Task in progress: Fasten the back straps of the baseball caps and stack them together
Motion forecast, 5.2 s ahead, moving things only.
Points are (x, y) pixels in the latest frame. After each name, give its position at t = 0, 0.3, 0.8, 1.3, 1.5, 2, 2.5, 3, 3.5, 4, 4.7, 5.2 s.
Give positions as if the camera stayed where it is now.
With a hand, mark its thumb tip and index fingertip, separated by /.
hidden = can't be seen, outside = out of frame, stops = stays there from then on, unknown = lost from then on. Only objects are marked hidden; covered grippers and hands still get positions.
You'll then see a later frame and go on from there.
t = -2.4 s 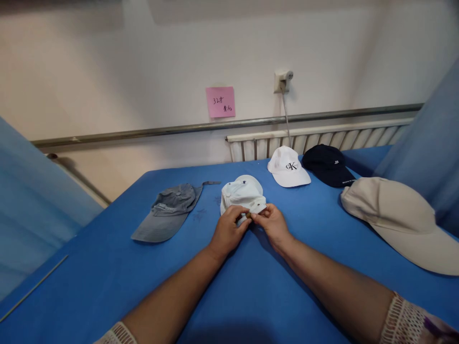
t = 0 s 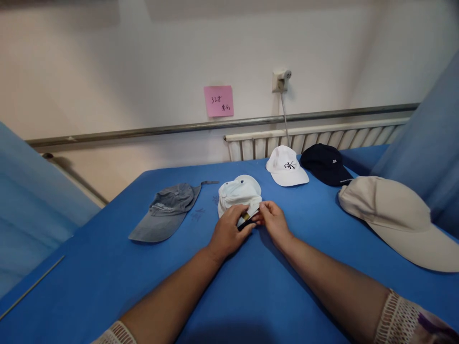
left hand: (253, 225)/(251, 208) (245, 216)/(246, 209) (248, 217)/(251, 214) (246, 218)/(251, 208) (247, 220)/(253, 210) (250, 217)/(249, 210) (250, 216)/(249, 220) (248, 216)/(247, 221) (249, 216)/(243, 226) (248, 216)/(244, 220) (248, 222)/(246, 216) (248, 221)/(253, 217)
right hand: (257, 203)/(259, 207) (252, 209)/(258, 209) (256, 207)/(258, 204) (254, 208)/(257, 209) (254, 209)/(259, 210) (252, 211)/(261, 208) (254, 210)/(261, 207) (254, 212)/(257, 209) (254, 216)/(251, 213) (253, 214)/(254, 211) (253, 209)/(259, 207) (252, 208)/(252, 218)

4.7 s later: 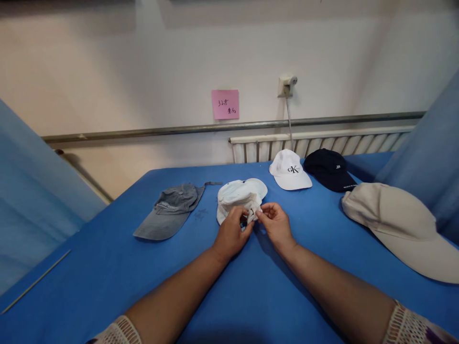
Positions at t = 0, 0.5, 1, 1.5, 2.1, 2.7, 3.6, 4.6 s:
light blue baseball cap: (240, 197) (243, 197) (248, 199) (253, 203) (250, 206) (249, 210) (247, 213) (239, 228)
left hand: (252, 223)/(250, 217) (252, 222)/(256, 219) (253, 231)/(261, 225) (238, 212)/(232, 203) (231, 205)/(231, 208) (237, 213)/(237, 206) (226, 204)/(226, 201) (234, 210)/(232, 205)
right hand: (257, 211)/(263, 208) (256, 210)/(256, 220) (258, 213)/(261, 209) (265, 210)/(265, 205) (262, 208)/(262, 205) (264, 212)/(263, 197) (270, 203)/(270, 203) (256, 226)/(251, 227)

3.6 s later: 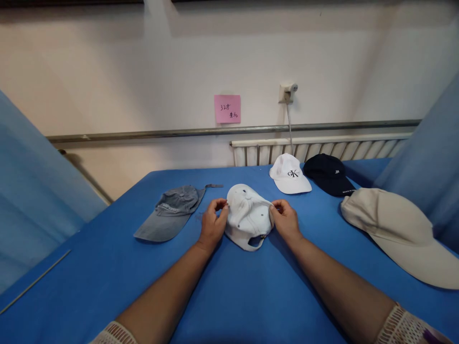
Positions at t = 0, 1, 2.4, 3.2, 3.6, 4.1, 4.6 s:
light blue baseball cap: (248, 216) (240, 230) (244, 241) (245, 242) (245, 243) (247, 235) (311, 226)
left hand: (228, 207)/(227, 203) (235, 212)/(234, 207) (221, 202)/(226, 206) (236, 208)/(233, 206) (241, 210)/(236, 206) (234, 201)/(233, 201) (307, 186)/(306, 183)
right hand: (270, 206)/(270, 206) (257, 229)/(252, 229) (268, 220)/(277, 228) (279, 238)/(281, 234) (280, 239)/(279, 236) (284, 239)/(285, 235) (355, 264)/(352, 256)

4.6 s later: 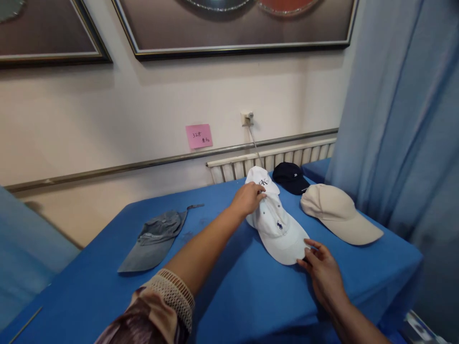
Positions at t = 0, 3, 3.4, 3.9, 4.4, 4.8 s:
light blue baseball cap: (275, 226) (292, 221) stops
left hand: (266, 195)/(266, 193) (247, 247)/(251, 245) (247, 249)/(252, 246) (247, 251)/(253, 247) (239, 245)/(244, 240) (185, 232)/(177, 227)

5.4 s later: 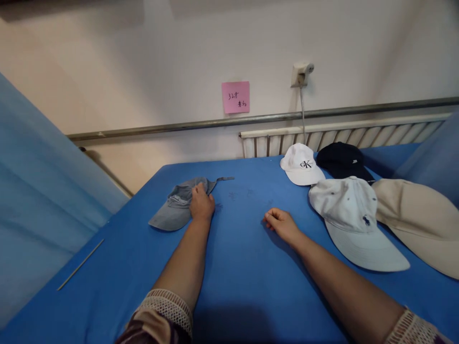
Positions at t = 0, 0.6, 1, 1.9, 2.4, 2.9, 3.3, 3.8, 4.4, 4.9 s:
gray baseball cap: (181, 203) (187, 198) (253, 210) (239, 189) (244, 192) (243, 195) stops
left hand: (212, 196)/(203, 186) (212, 196)/(215, 198) (236, 222)/(238, 229) (248, 215)/(254, 206) (252, 219)/(261, 207) (249, 219)/(257, 213) (249, 221)/(258, 217) (249, 221)/(258, 218) (253, 224)/(260, 222) (254, 225)/(261, 218)
right hand: (264, 215)/(265, 221) (266, 210)/(266, 214) (287, 198)/(286, 195) (266, 216)/(259, 209) (267, 218)/(259, 211) (264, 218)/(261, 211) (270, 219)/(264, 216) (265, 232)/(261, 226) (264, 228)/(266, 231) (264, 222)/(264, 225)

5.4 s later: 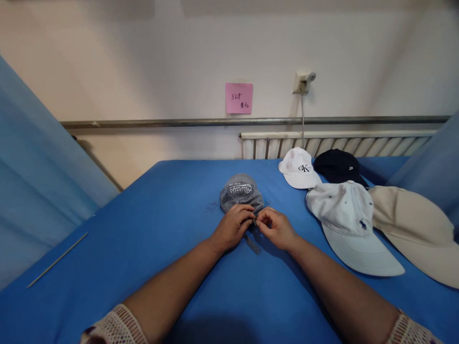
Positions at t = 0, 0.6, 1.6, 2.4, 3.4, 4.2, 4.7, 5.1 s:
left hand: (252, 221)/(257, 220) (253, 221)/(253, 223) (246, 216)/(249, 208) (251, 237)/(250, 239) (252, 224)/(247, 234) (254, 223)/(250, 222) (256, 226)/(251, 219) (255, 226)/(257, 216)
right hand: (258, 222)/(259, 225) (255, 220)/(257, 221) (255, 226)/(256, 219) (255, 227)/(255, 219) (253, 228)/(256, 220) (252, 230)/(254, 222) (253, 230)/(253, 220) (255, 223)/(258, 225)

